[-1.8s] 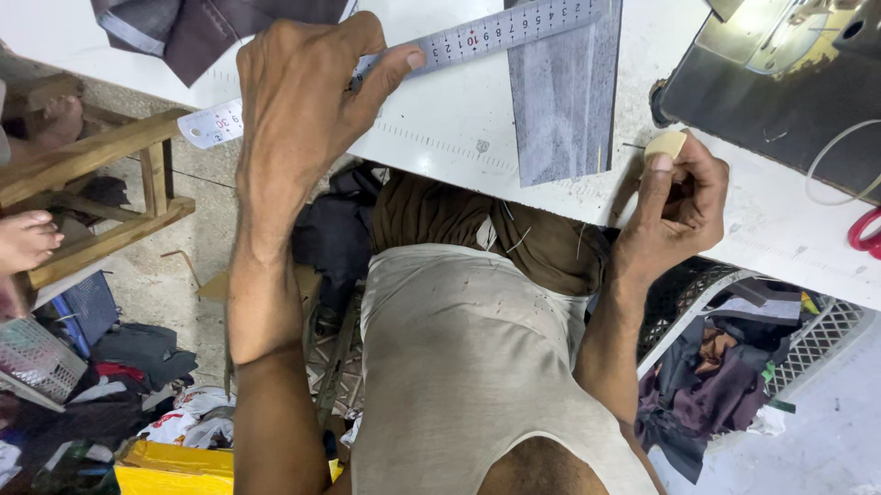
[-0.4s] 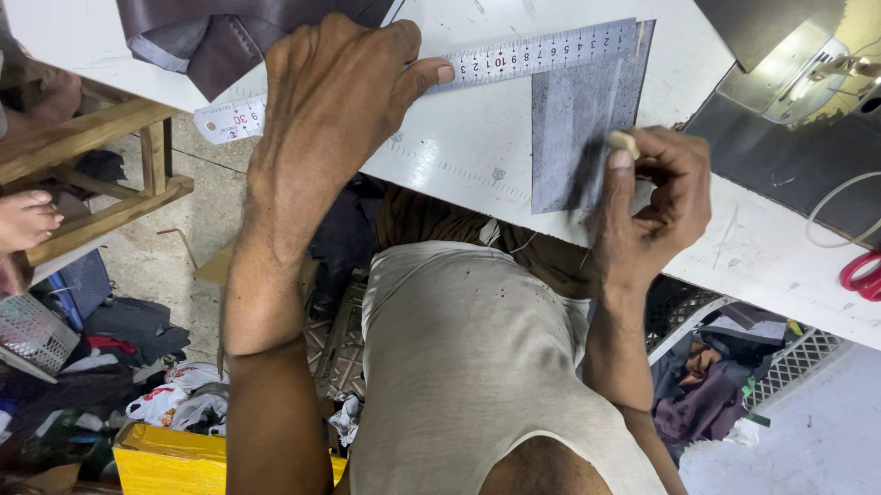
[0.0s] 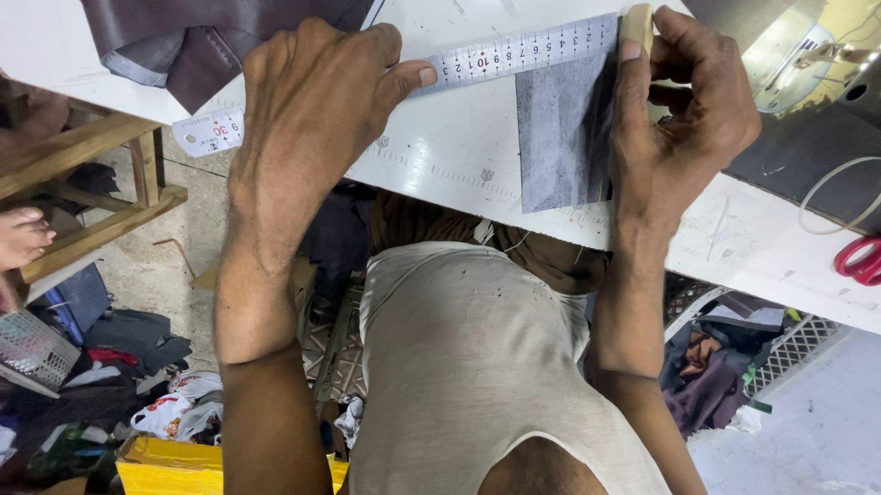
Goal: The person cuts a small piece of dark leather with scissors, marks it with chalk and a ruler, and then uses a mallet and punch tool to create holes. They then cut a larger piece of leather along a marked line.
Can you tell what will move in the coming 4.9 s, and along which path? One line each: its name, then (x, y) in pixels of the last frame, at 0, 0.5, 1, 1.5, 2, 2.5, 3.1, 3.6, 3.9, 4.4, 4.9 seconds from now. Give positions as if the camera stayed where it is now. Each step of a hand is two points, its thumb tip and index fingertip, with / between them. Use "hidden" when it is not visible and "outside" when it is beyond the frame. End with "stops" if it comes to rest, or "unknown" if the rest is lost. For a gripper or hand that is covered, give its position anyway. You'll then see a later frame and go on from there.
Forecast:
steel ruler: (399, 83) (395, 82) (505, 127) (578, 158) (585, 156) (601, 161) (605, 164) (604, 164) (599, 162) stops
yellow tailor's chalk: (636, 28) (638, 24) (634, 282) (603, 321) (612, 310) (704, 302) (718, 221) (706, 103) (679, 140) (642, 190) (612, 231)
left hand: (429, 76)/(374, 92) (432, 74)/(374, 81) (482, 152)/(499, 170) (600, 218)/(593, 124) (595, 215)/(603, 106) (599, 215)/(608, 108) (599, 213)/(608, 109) (598, 210)/(610, 106) (594, 209)/(606, 103) (593, 208)/(597, 105) (581, 217)/(604, 106)
right hand: (641, 42)/(663, 24) (631, 18)/(643, 16) (643, 278)/(617, 274) (577, 296)/(575, 304) (587, 293)/(579, 295) (712, 305)/(694, 290) (715, 223)/(735, 217) (713, 111)/(740, 102) (681, 61)/(691, 56) (662, 35)/(665, 38) (611, 244)/(626, 234)

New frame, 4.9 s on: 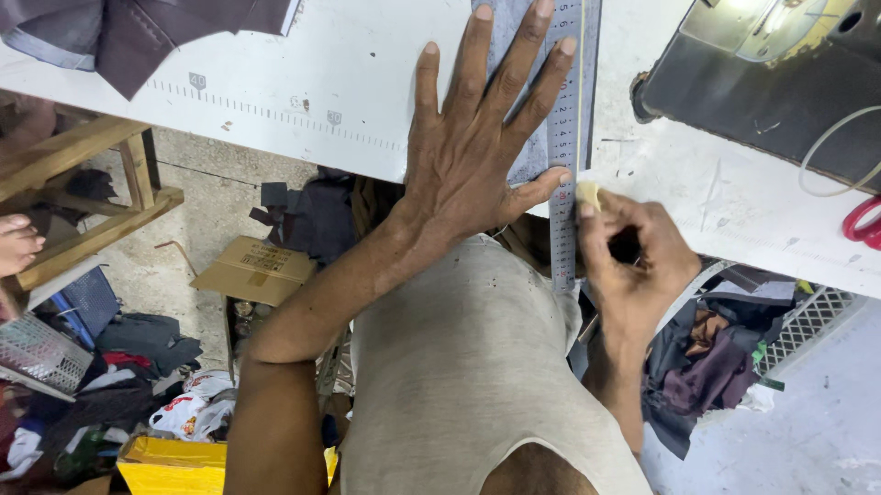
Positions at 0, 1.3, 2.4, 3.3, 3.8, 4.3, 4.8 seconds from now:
steel ruler: (564, 124) (631, 86) hidden (693, 129) (715, 126) (698, 107) (699, 122)
yellow tailor's chalk: (588, 194) (636, 277) outside (658, 62) (714, 230) (701, 237) (733, 214)
small dark leather piece with grey backing: (537, 76) outside outside (498, 128) stops
small dark leather piece with grey backing: hidden outside outside outside (584, 52) (593, 44) (565, 63)
left hand: (557, 183)/(564, 56) (502, 29)/outside (304, 43)/(322, 42) (542, 106)/(555, 84) outside outside (570, 149)/(591, 126)
right hand: (587, 208)/(603, 196) (601, 253)/(599, 256) outside (641, 14)/(636, 29) (696, 180)/(727, 158) (667, 202)/(719, 200) (679, 189)/(702, 190)

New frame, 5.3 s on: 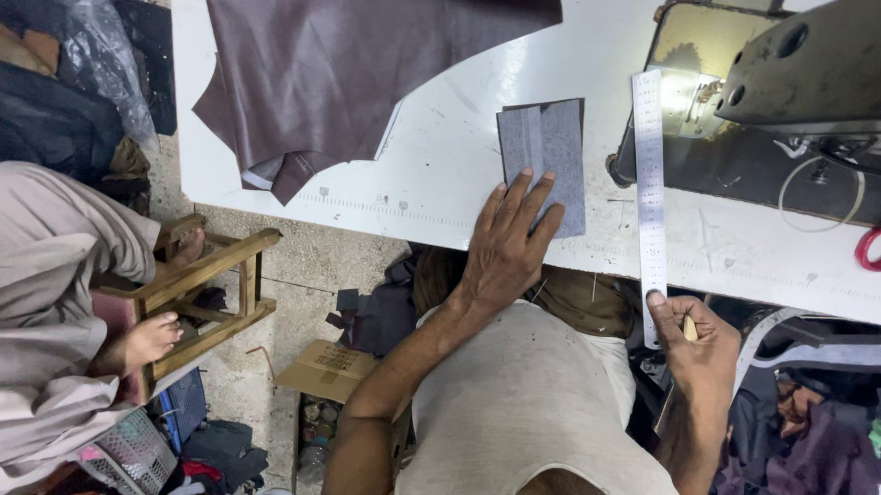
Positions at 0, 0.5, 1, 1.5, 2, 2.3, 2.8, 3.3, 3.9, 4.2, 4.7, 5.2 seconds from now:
steel ruler: (650, 209) (490, 151) (418, 147) (420, 149) (419, 150) (419, 150) (414, 149) (419, 129) stops
yellow tailor's chalk: (690, 327) (547, 308) (564, 214) (539, 205) (544, 200) (546, 199) (549, 197) (548, 174) (554, 164) stops
small dark leather piece with grey backing: (542, 168) (545, 170) (532, 172) (535, 174) (537, 176) (539, 176) (541, 172) (549, 160) (557, 155) stops
left hand: (542, 229)/(559, 209) (483, 197)/(505, 194) (452, 139)/(418, 156) (456, 144)/(420, 146) (455, 143)/(421, 149) (454, 141)/(422, 150) (453, 138)/(416, 152) (439, 113)/(418, 128) (452, 116)/(423, 127) (454, 113)/(417, 129) (455, 116)/(416, 131) (457, 118)/(417, 122)
right hand: (655, 297)/(657, 311) (510, 297)/(517, 287) (563, 218)/(544, 205) (538, 210)/(540, 195) (547, 206)/(551, 186) (549, 203)/(551, 196) (552, 202)/(561, 181) (565, 175)/(555, 132) (567, 164)/(563, 119) stops

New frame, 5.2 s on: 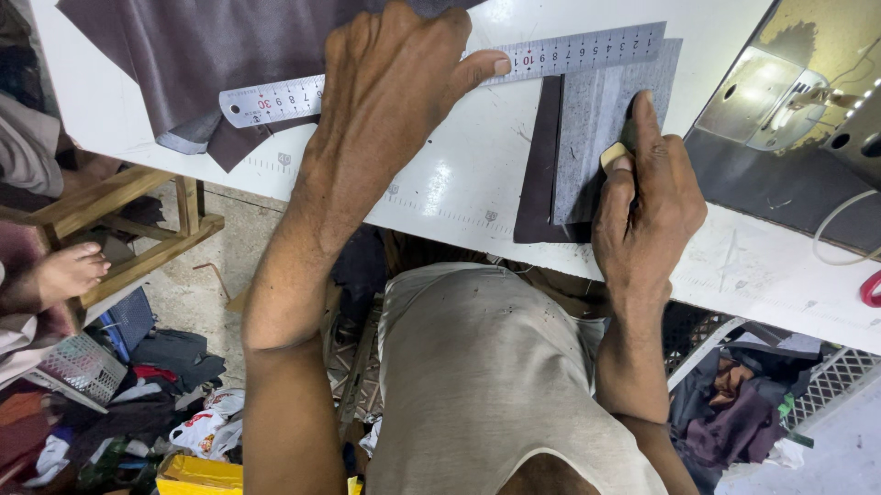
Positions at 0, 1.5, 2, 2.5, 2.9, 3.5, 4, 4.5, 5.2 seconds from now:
steel ruler: (443, 73) (440, 68) (434, 61) (452, 154) (465, 218) stops
yellow tailor's chalk: (614, 155) (679, 50) (675, 41) (695, 157) (689, 278) (674, 299) (663, 269) (657, 260) (663, 216)
small dark leather piece with grey backing: (611, 131) (603, 146) stops
left hand: (502, 68)/(441, 62) (501, 60)/(450, 39) (495, 52)/(453, 42) unknown
right hand: (634, 160)/(648, 104) (681, 57)/(703, 34) (677, 59)/(697, 30) (688, 169)/(724, 149) (686, 283)/(687, 265) (704, 307)/(682, 288) (664, 272)/(687, 251) (656, 264)/(682, 244) (661, 223)/(682, 220)

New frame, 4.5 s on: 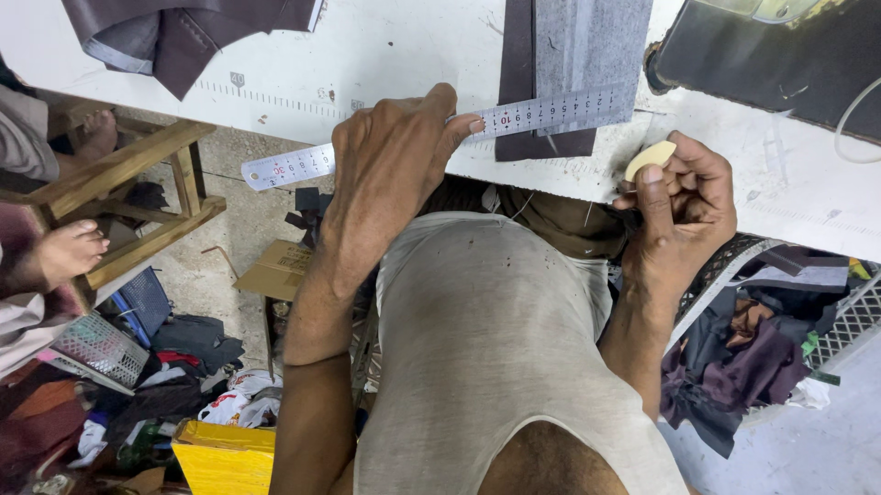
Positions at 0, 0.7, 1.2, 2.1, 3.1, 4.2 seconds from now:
steel ruler: (435, 136) (437, 138) (431, 139) (624, 103) (609, 117) (583, 102)
yellow tailor's chalk: (650, 159) (651, 104) (634, 84) (586, 259) (599, 250) (582, 238)
small dark leather piece with grey backing: (519, 69) (519, 69) (519, 69) (519, 69) (422, 53) (453, 40)
left hand: (475, 124)/(435, 141) (473, 124)/(433, 144) (475, 126)/(435, 145) (592, 155)/(599, 154) (444, 100)/(406, 36) (575, 185)/(587, 60)
right hand: (649, 164)/(676, 138) (650, 113)/(672, 105) (635, 95)/(655, 81) (553, 239)/(559, 226) (564, 231)/(559, 233) (559, 216)/(541, 224)

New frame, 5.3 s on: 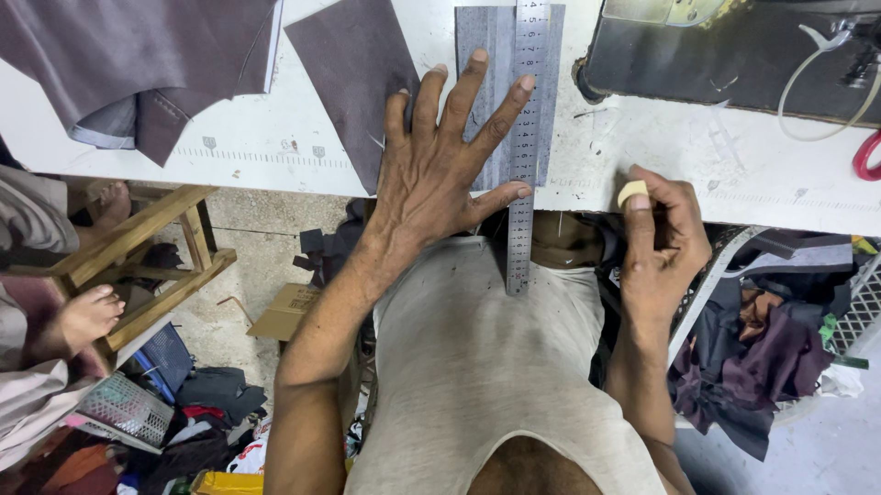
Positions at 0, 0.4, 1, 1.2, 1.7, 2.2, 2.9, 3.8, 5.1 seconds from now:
steel ruler: (524, 127) (529, 128) (530, 132) (529, 132) (530, 135) (538, 134) (603, 198) hidden hidden
yellow tailor's chalk: (632, 193) (627, 159) (595, 89) (581, 44) (565, 135) (552, 207) (688, 321) (773, 284) hidden
small dark leather piece with grey backing: (507, 96) (507, 96) (507, 96) (507, 96) (507, 96) (507, 96) (566, 108) (563, 103) (542, 143)
left hand: (531, 195)/(524, 97) (533, 196)/(526, 96) (534, 195)/(529, 97) (534, 194)/(529, 99) (537, 194)/(526, 103) (534, 194)/(529, 99) (553, 202)/(541, 86) (534, 189)/(512, 91) (521, 177)/(510, 158)
right hand: (636, 197)/(632, 177) (627, 169)/(640, 147) (603, 103)/(622, 66) (592, 57)/(608, 30) (571, 17)/(578, 28) (559, 224)/(572, 197) (652, 310)/(649, 312) (763, 264)/(755, 278) unknown

